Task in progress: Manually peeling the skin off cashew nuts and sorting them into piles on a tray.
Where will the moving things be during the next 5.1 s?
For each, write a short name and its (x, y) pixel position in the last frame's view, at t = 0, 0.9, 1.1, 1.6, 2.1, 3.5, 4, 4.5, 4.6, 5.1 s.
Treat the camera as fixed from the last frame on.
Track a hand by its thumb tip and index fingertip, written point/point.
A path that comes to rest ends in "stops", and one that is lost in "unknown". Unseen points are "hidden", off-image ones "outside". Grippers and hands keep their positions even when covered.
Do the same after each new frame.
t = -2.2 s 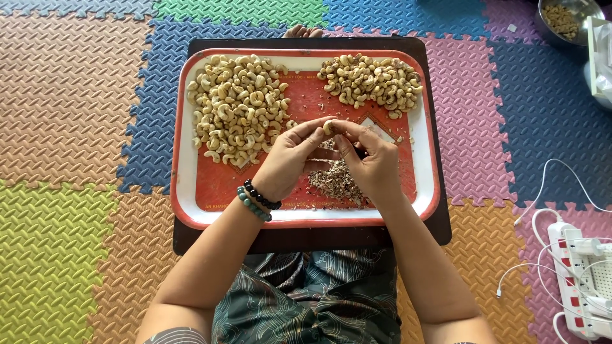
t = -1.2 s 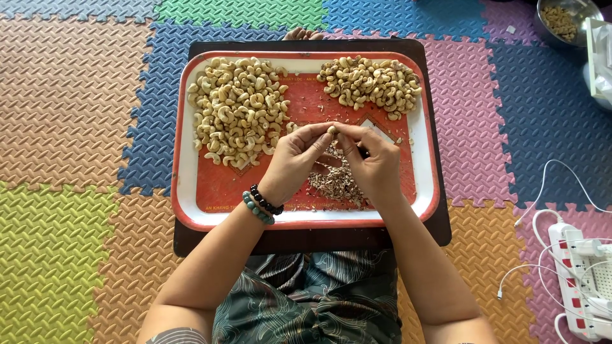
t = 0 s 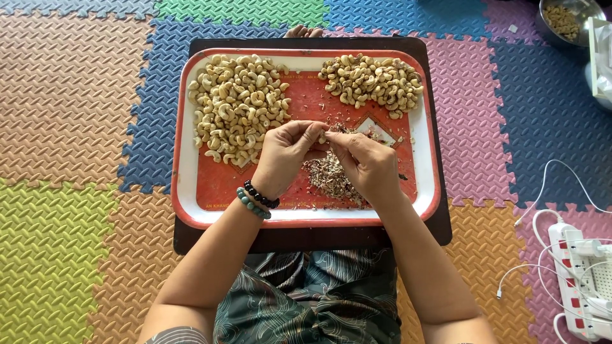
left hand: (314, 124)/(322, 126) (330, 136)/(331, 119) (328, 138)/(331, 120) (328, 139)/(334, 121) (330, 137)/(330, 116) (329, 144)/(327, 129) (329, 141)/(330, 125) (330, 142)/(329, 125) stops
right hand: (331, 139)/(325, 133) (334, 135)/(328, 128) (338, 134)/(332, 127) stops

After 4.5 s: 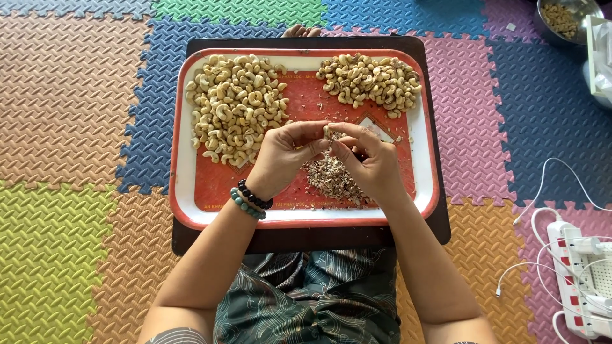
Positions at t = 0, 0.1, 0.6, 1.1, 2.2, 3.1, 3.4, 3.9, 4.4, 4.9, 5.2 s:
small black-handled peeling knife: (359, 155) (358, 154) (358, 153) (361, 153) (359, 155) (407, 114) (372, 106) (366, 133) (360, 148) stops
cashew nut: hidden hidden hidden hidden hidden hidden (349, 101) (323, 124) (325, 126) stops
left hand: (328, 141)/(327, 124) (329, 143)/(328, 127) (331, 144)/(326, 126) (331, 144)/(326, 126) (328, 142)/(327, 126) (284, 115)/(292, 97) (315, 127)/(317, 108) (324, 132)/(322, 113) (323, 134)/(322, 114) stops
right hand: (331, 144)/(331, 124) (334, 143)/(331, 125) (333, 142)/(330, 125) (340, 137)/(334, 127) (332, 144)/(331, 126) (371, 98)/(359, 66) (345, 110)/(348, 71) (332, 135)/(348, 93) (332, 137)/(330, 120) stops

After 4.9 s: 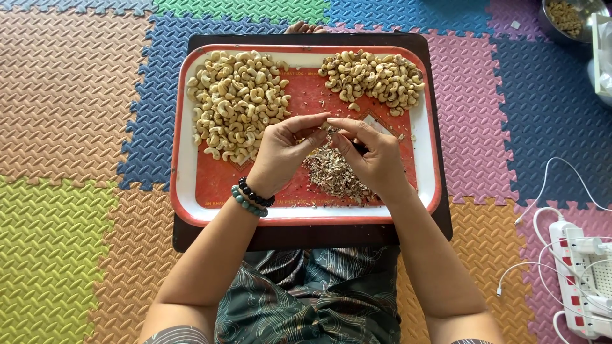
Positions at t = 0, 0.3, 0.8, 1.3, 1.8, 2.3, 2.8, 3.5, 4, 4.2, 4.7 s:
small black-handled peeling knife: (361, 147) (360, 147) (366, 144) (362, 146) (365, 144) (396, 105) (373, 109) (361, 142) (358, 146) (359, 145) (365, 143)
cashew nut: (354, 106) (354, 106) (354, 106) (354, 106) (354, 106) (354, 106) (350, 107) (322, 120) (325, 125) stops
left hand: (324, 133)/(323, 115) (325, 134)/(324, 117) (328, 134)/(325, 116) (325, 131)/(327, 116) (328, 133)/(324, 115) (294, 113)/(290, 89) (318, 125)/(318, 108) (324, 129)/(320, 111) (325, 134)/(321, 121) stops
right hand: (331, 136)/(329, 121) (331, 137)/(329, 121) (340, 129)/(336, 116) (333, 135)/(332, 119) (343, 127)/(337, 116) (380, 100)/(387, 72) (352, 112)/(344, 76) (336, 127)/(333, 107) (331, 130)/(328, 121) (332, 128)/(327, 122) (335, 124)/(332, 117)

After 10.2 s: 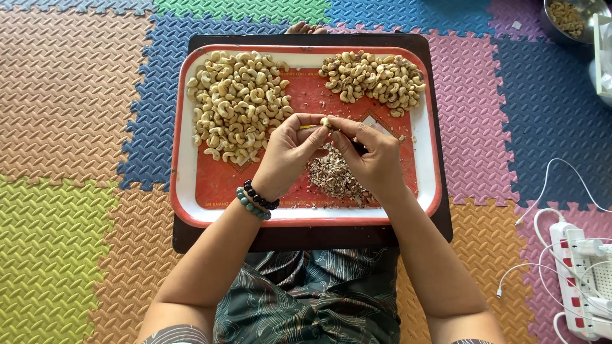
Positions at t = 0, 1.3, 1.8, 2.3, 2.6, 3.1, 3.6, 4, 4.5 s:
small black-handled peeling knife: (360, 147) (357, 147) (389, 118) (387, 103) (385, 105) (370, 113) (348, 130) (349, 139) (347, 142)
cashew nut: (326, 122) (325, 124) (315, 135) hidden hidden hidden hidden hidden hidden
cashew nut: hidden hidden hidden hidden hidden (333, 119) (319, 122) (313, 113) (317, 114)
left hand: (322, 128)/(323, 119) (320, 125)/(328, 120) (322, 135)/(325, 126) (300, 118)/(309, 106) (306, 123)/(313, 106) (313, 128)/(319, 119) (318, 130)/(316, 109) (307, 117)/(310, 101) (314, 122)/(312, 109)
right hand: (332, 129)/(329, 118) (329, 131)/(327, 123) (372, 116)/(384, 76) (356, 92)/(347, 55) (353, 91)/(350, 57) (344, 107)/(340, 67) (320, 132)/(314, 88) (326, 125)/(322, 103) (326, 124)/(321, 107)

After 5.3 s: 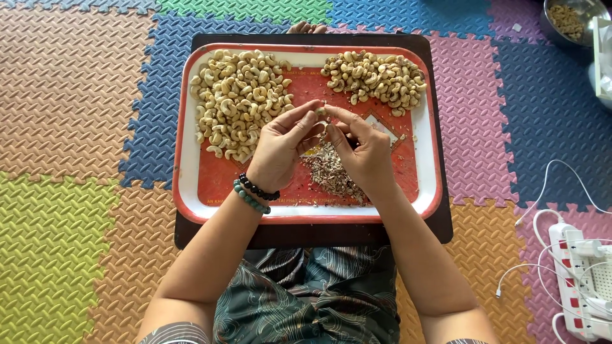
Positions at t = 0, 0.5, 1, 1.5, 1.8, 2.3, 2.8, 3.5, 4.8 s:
cashew nut: (320, 112) (324, 114) (316, 120) (316, 125) (318, 126) (318, 123) (319, 126) (315, 121) (322, 123)
left hand: (314, 113)/(316, 101) (316, 115)/(321, 103) (309, 117)/(313, 110) (311, 119)/(315, 113) (308, 115)/(314, 115) (308, 113)/(317, 116) (309, 115)/(318, 117) (307, 110)/(316, 107) (314, 123)/(320, 118)
right hand: (327, 124)/(325, 106) (330, 125)/(329, 104) (324, 130)/(319, 121) (324, 134)/(320, 123) (324, 132)/(321, 117) stops

